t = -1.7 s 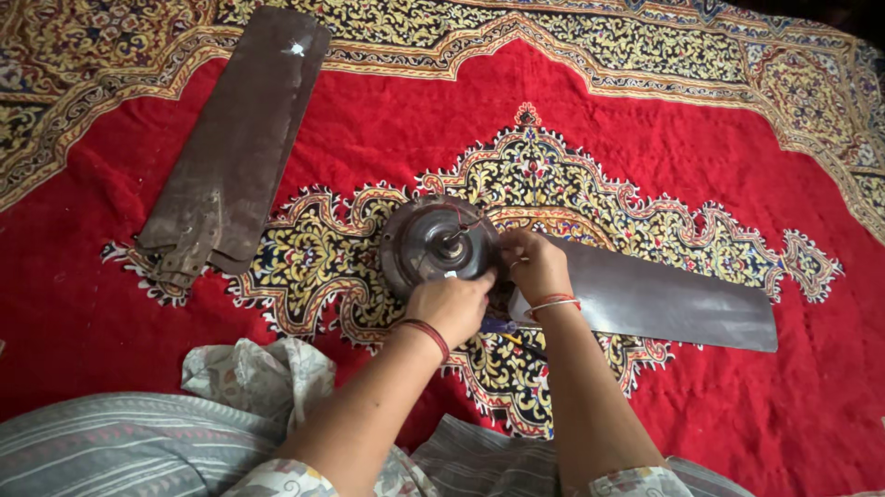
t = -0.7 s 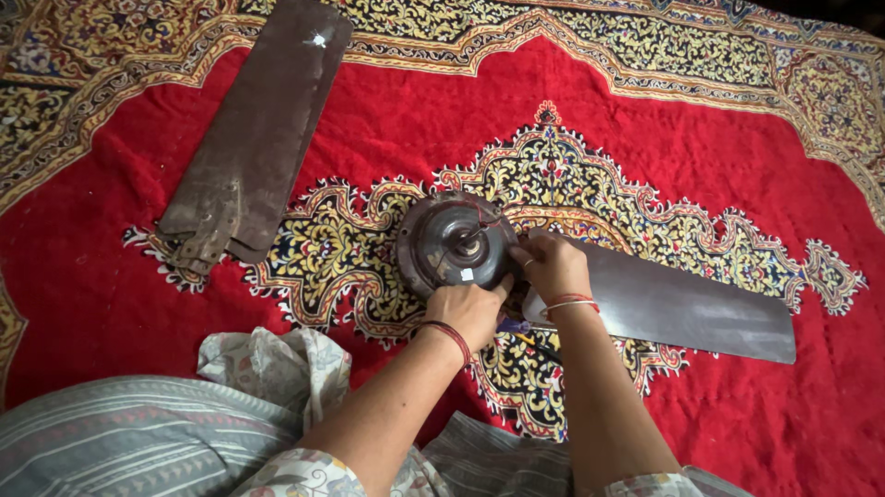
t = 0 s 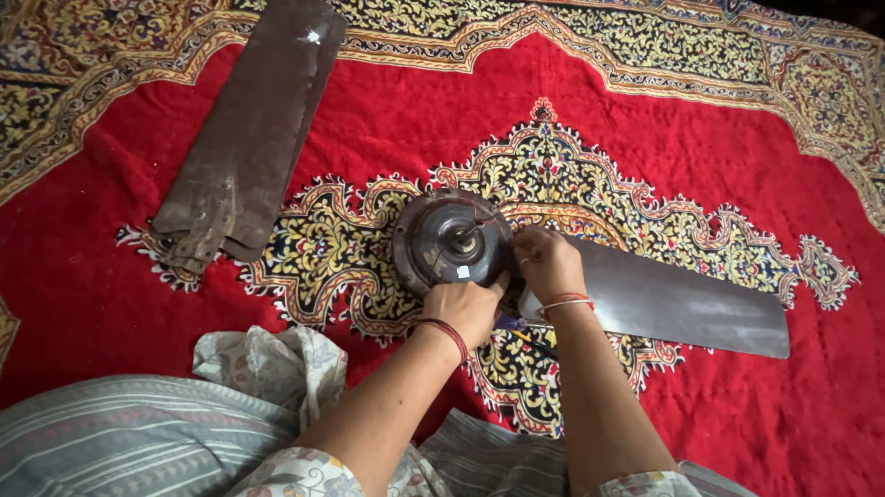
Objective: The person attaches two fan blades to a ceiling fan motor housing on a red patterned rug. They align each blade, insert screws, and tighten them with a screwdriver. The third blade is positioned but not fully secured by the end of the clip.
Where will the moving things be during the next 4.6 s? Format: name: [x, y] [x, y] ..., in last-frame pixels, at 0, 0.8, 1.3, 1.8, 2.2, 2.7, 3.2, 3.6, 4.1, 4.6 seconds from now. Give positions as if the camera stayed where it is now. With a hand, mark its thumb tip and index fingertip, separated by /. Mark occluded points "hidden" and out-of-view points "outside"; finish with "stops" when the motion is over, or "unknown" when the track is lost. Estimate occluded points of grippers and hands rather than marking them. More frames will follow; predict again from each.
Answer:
left hand: [489, 304]/[506, 271] [491, 303]/[507, 272] [487, 304]/[507, 271] [487, 305]/[506, 270] [485, 303]/[505, 271] [485, 303]/[506, 269] [486, 302]/[506, 270] [486, 305]/[508, 270] [482, 229]/[496, 240] [481, 256]/[477, 254]
right hand: [523, 253]/[519, 238] [518, 251]/[516, 236] [518, 254]/[521, 238] [520, 247]/[513, 232] [523, 251]/[521, 234] [518, 253]/[518, 237] [514, 252]/[523, 234] [515, 248]/[529, 244] [520, 255]/[520, 246] [532, 273]/[534, 261]

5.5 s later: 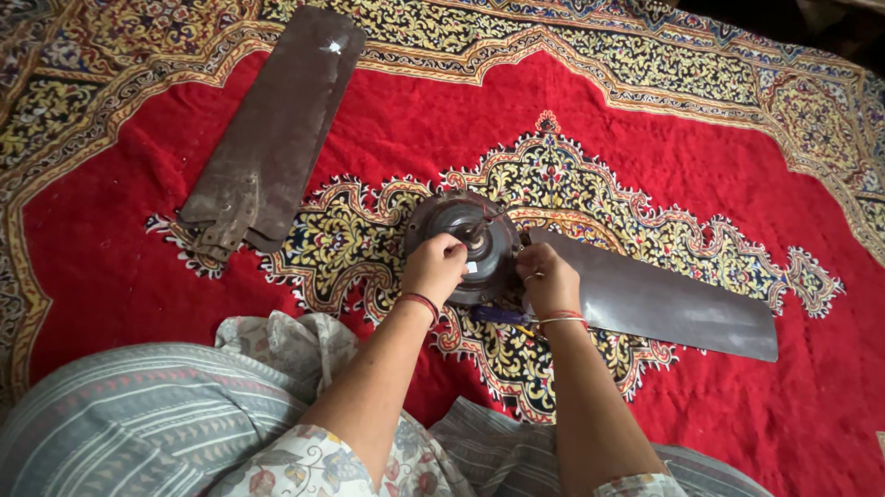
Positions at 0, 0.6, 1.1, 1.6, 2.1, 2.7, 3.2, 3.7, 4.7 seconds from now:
left hand: [464, 246]/[465, 251] [462, 247]/[464, 251] [481, 265]/[470, 261] [482, 267]/[473, 265] [480, 264]/[473, 261] [483, 268]/[479, 266] [482, 272]/[476, 273] [486, 265]/[476, 273] [488, 266]/[477, 273]
right hand: [521, 268]/[524, 256] [514, 269]/[523, 261] [509, 267]/[527, 268] [542, 232]/[512, 264] [505, 271]/[495, 289] [520, 265]/[510, 277] [498, 261]/[505, 253] [521, 271]/[525, 255] [517, 265]/[530, 266]

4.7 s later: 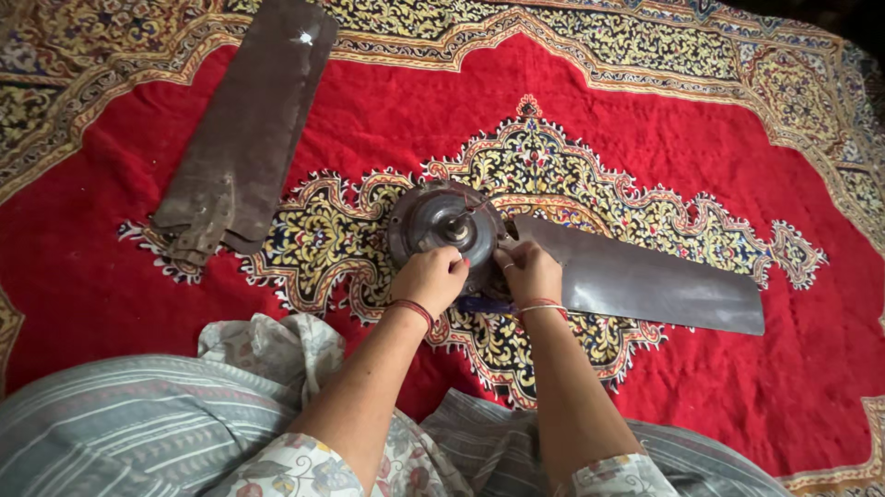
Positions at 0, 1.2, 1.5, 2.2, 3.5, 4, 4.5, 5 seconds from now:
purple-handled screwdriver: [498, 306] [616, 248] [653, 229] [588, 207] [588, 189] [594, 201] [591, 207] [588, 207]
left hand: [466, 260]/[457, 268] [472, 265]/[465, 261] [459, 266]/[445, 253] [461, 278]/[444, 229] stops
right hand: [498, 256]/[512, 257] [514, 286]/[501, 262] [639, 214]/[668, 185] [576, 201]/[601, 176] [587, 180]/[604, 143] [590, 192]/[600, 140] [585, 190]/[601, 152] [581, 199]/[593, 161]

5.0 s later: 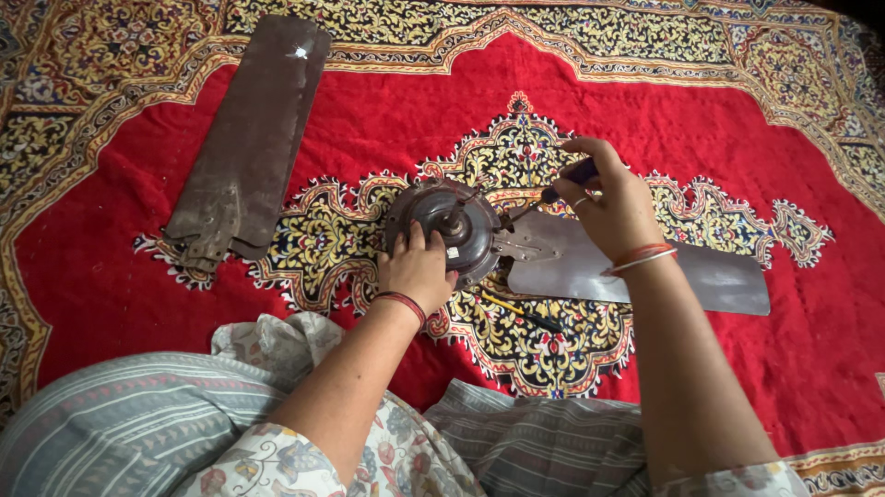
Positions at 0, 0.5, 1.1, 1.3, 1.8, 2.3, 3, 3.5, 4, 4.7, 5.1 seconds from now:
purple-handled screwdriver: [552, 193] [555, 197] [556, 198] [555, 202] [553, 202] [558, 198] [559, 205] [556, 208] [555, 208] [546, 208] [546, 212]
right hand: [558, 190]/[567, 151] [560, 183]/[574, 139] [563, 185]/[577, 145] [565, 190]/[579, 164] [558, 201]/[565, 148] [568, 186]/[577, 155] [563, 186]/[591, 169] [559, 189]/[586, 173] [557, 189]/[584, 172] [550, 201]/[560, 159] [553, 203]/[555, 165]

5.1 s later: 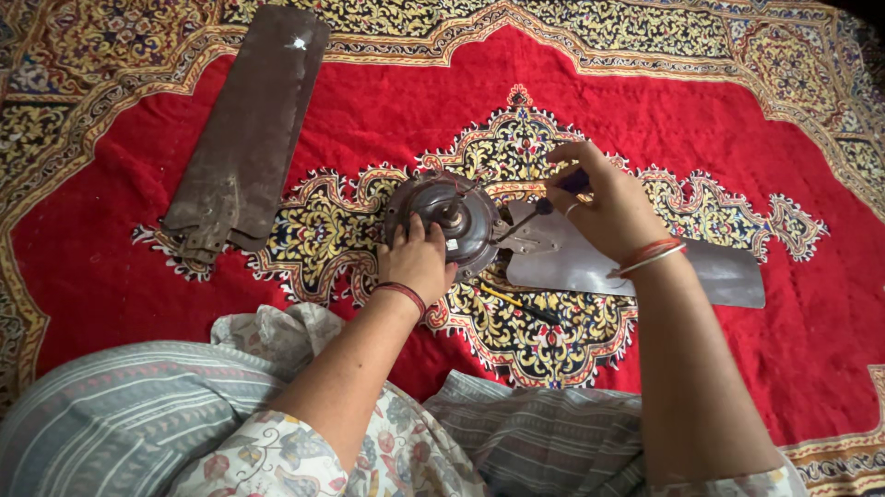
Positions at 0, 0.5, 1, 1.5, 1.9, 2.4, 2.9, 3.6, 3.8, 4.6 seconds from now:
right hand: [552, 197]/[554, 159] [556, 194]/[570, 159] [557, 201]/[560, 168] [561, 197]/[576, 161] [556, 205]/[567, 147] [567, 200]/[580, 170] [562, 193]/[581, 154] [557, 199]/[570, 149] [567, 198]/[585, 177] [563, 200]/[572, 163]

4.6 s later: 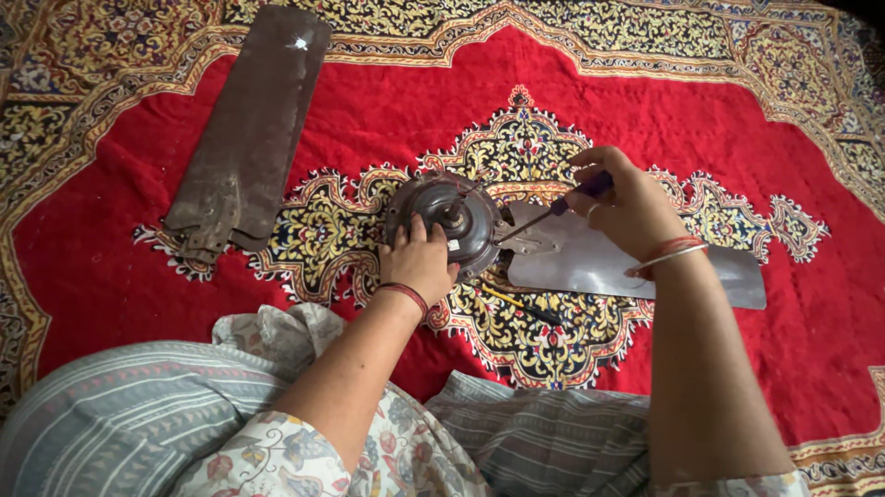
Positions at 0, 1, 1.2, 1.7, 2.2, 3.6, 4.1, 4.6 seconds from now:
right hand: [566, 199]/[575, 162] [572, 184]/[585, 168] [570, 185]/[584, 168] [571, 180]/[589, 166] [566, 182]/[583, 159] [565, 171]/[586, 138] [563, 189]/[570, 147] [558, 181]/[577, 158]

